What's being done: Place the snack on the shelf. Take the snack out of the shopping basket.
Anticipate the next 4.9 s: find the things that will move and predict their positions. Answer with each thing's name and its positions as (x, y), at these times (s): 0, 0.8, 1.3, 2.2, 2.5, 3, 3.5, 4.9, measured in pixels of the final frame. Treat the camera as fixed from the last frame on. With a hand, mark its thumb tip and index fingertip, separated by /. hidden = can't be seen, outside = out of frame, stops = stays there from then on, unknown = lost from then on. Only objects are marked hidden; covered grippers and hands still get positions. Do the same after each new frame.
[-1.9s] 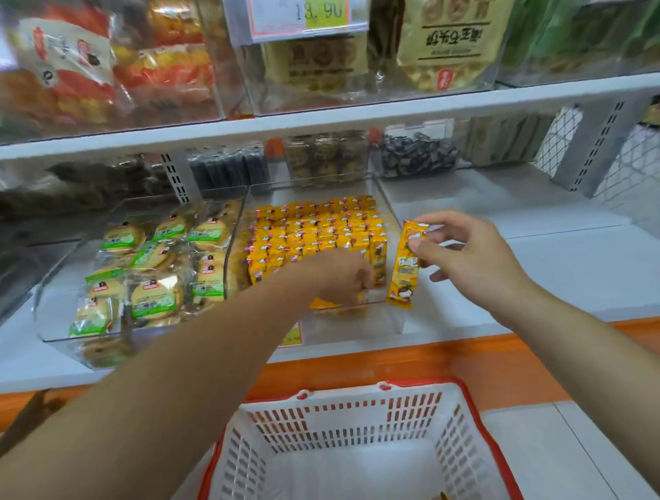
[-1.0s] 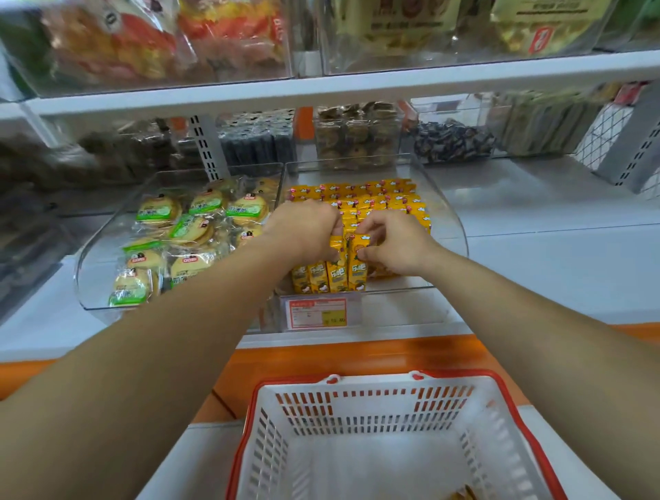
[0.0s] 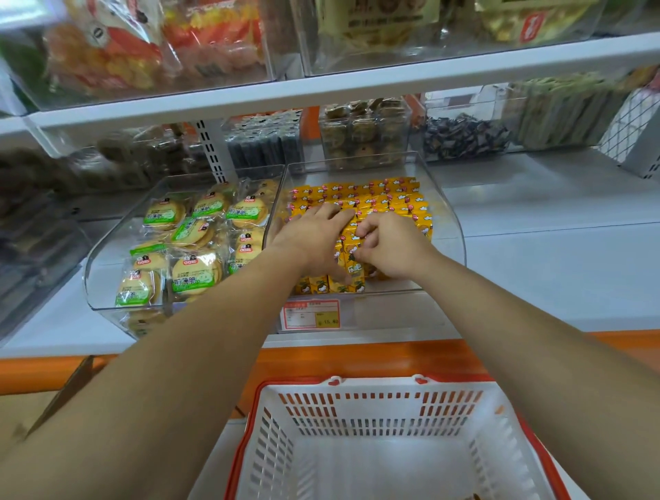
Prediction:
yellow snack packet: hidden hidden hidden outside outside outside outside (353, 367)
left hand: (351, 281)/(352, 206) (351, 268)/(343, 201) (369, 439)/(363, 418) outside outside outside outside/(383, 496) (410, 356)/(382, 326)
right hand: (355, 253)/(357, 237) (362, 262)/(363, 234) (411, 405)/(409, 390) outside outside/(420, 497) outside outside (389, 274)/(399, 273)

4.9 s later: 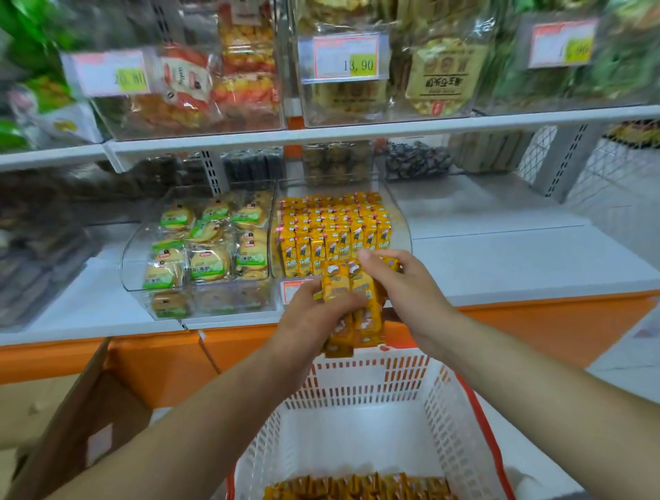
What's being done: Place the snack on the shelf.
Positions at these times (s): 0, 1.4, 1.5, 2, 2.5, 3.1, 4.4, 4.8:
yellow snack packet: (386, 270) (361, 235) (350, 238) (347, 254) stops
yellow snack packet: (366, 307) (287, 280) (284, 279) (290, 281) (305, 279) (335, 293) (357, 248) (357, 249)
yellow snack packet: (337, 307) (265, 279) (262, 278) (270, 280) (282, 281) (284, 280) (278, 285) (287, 289)
left hand: (370, 293)/(354, 285) (295, 282)/(283, 261) (291, 280)/(278, 260) (297, 279)/(282, 257) (312, 281)/(302, 264) (317, 282)/(303, 265) (304, 282)/(296, 270) (315, 287)/(304, 275)
right hand: (358, 248)/(364, 252) (352, 237)/(359, 208) (343, 237)/(352, 210) (342, 259)/(346, 236) (327, 270)/(318, 238) (347, 282)/(330, 268) (357, 243)/(355, 231) (357, 239)/(360, 220)

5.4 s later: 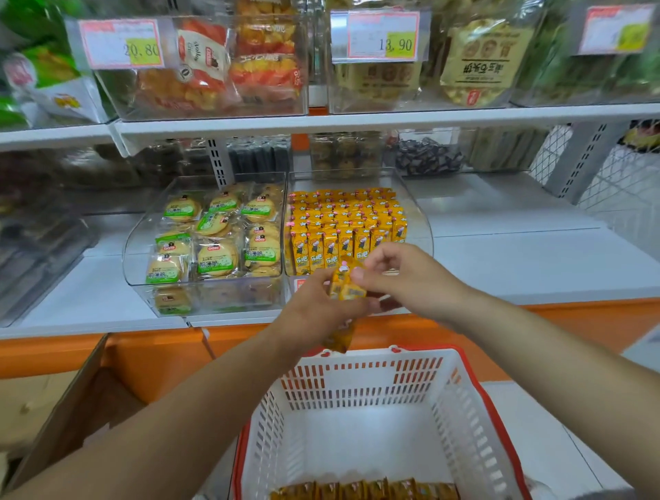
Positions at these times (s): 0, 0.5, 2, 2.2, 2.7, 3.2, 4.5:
yellow snack packet: (341, 332) (370, 311) (393, 246) (391, 249) (397, 235) (397, 235) hidden
yellow snack packet: (345, 291) (316, 273) (325, 277) (329, 275) (359, 274) (370, 271) (403, 239)
left hand: (381, 303)/(355, 277) (354, 269)/(318, 261) (340, 278)/(335, 261) (345, 274)/(337, 258) (368, 287)/(361, 262) (375, 271)/(361, 255) (392, 242)/(383, 225)
right hand: (350, 272)/(364, 273) (356, 290)/(372, 295) (387, 243)/(387, 224) (386, 244)/(386, 223) (370, 259)/(356, 242) (388, 274)/(384, 274) (401, 233)/(398, 216)

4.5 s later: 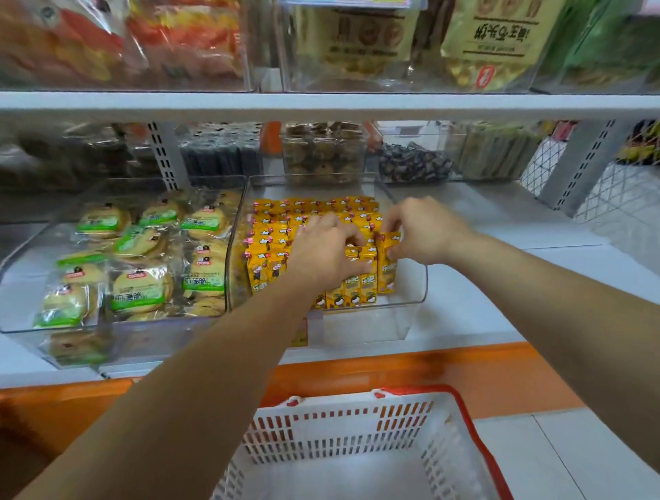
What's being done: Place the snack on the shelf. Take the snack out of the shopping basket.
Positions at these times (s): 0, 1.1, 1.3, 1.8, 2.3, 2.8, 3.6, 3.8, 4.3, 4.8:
yellow snack packet: hidden hidden hidden hidden hidden hidden outside outside outside (376, 438)
yellow snack packet: hidden hidden hidden hidden hidden hidden outside outside outside (343, 466)
left hand: (374, 264)/(363, 243) (396, 255)/(373, 211) (400, 318)/(385, 300) outside outside outside outside outside outside (350, 418)/(355, 445)
right hand: (385, 254)/(381, 232) (395, 279)/(409, 214) (428, 295)/(431, 248) outside outside outside outside outside outside (392, 444)/(371, 450)

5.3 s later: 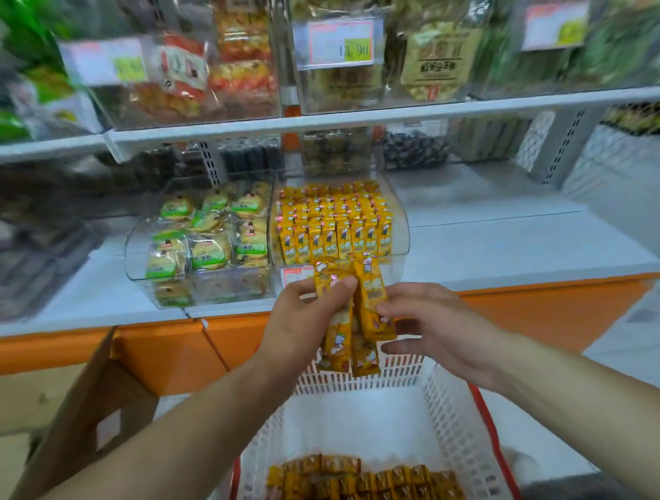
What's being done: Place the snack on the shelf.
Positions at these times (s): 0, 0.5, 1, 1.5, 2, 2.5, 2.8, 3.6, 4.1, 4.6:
yellow snack packet: (373, 296) (353, 252) (328, 274) (291, 236) (291, 246) hidden hidden (281, 248) stops
yellow snack packet: (364, 345) (329, 286) (264, 285) (214, 280) (216, 285) (270, 272) (306, 258) (321, 238) (300, 241) (293, 244)
yellow snack packet: hidden hidden hidden hidden hidden hidden (290, 273) (252, 283) (249, 281) (256, 276)
yellow snack packet: (336, 318) (312, 281) (253, 277) (204, 276) (207, 279) (256, 262) (269, 257) (233, 258) (229, 256) (234, 252)
left hand: (356, 278)/(345, 285) (331, 236)/(313, 246) (272, 240)/(257, 234) (220, 253)/(209, 241) (224, 251)/(205, 245) (274, 229)/(265, 237) (292, 257)/(285, 249) (252, 269)/(236, 248) (245, 266)/(230, 246) (251, 260)/(231, 239)
right hand: (371, 310)/(365, 307) (349, 264)/(342, 259) (319, 284)/(314, 224) (289, 238)/(294, 211) (294, 248)/(292, 233) (254, 288)/(277, 258) (300, 272)/(314, 245) (316, 240)/(334, 219) (303, 243)/(301, 221) (294, 242)/(298, 222)

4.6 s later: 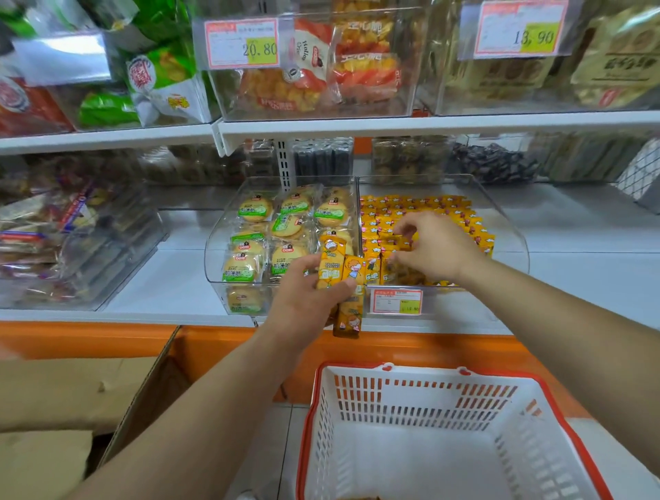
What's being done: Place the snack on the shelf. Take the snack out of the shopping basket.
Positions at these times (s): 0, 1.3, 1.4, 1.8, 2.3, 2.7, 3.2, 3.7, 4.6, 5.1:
yellow snack packet: (352, 296) (424, 253) (416, 260) (406, 266) (412, 265) (412, 265) (412, 265) (412, 265) (412, 265) hidden
yellow snack packet: (330, 266) (347, 274) (346, 275) (347, 277) (383, 283) (419, 292) (435, 257) (419, 266) (415, 247) hidden
left hand: (353, 278)/(324, 250) (368, 282)/(340, 255) (364, 284)/(340, 259) (354, 285)/(334, 268) (411, 295)/(384, 267) (435, 293)/(424, 276) (386, 280)/(348, 252) (389, 287)/(356, 269) (401, 472)/(392, 458) outside/(374, 496)
right hand: (388, 259)/(394, 237) (429, 253)/(439, 229) (417, 259)/(424, 238) (407, 271)/(411, 252) (424, 289)/(417, 277) (440, 268)/(438, 242) (441, 243)/(444, 226) (422, 265)/(425, 245) (438, 475)/(438, 464) outside

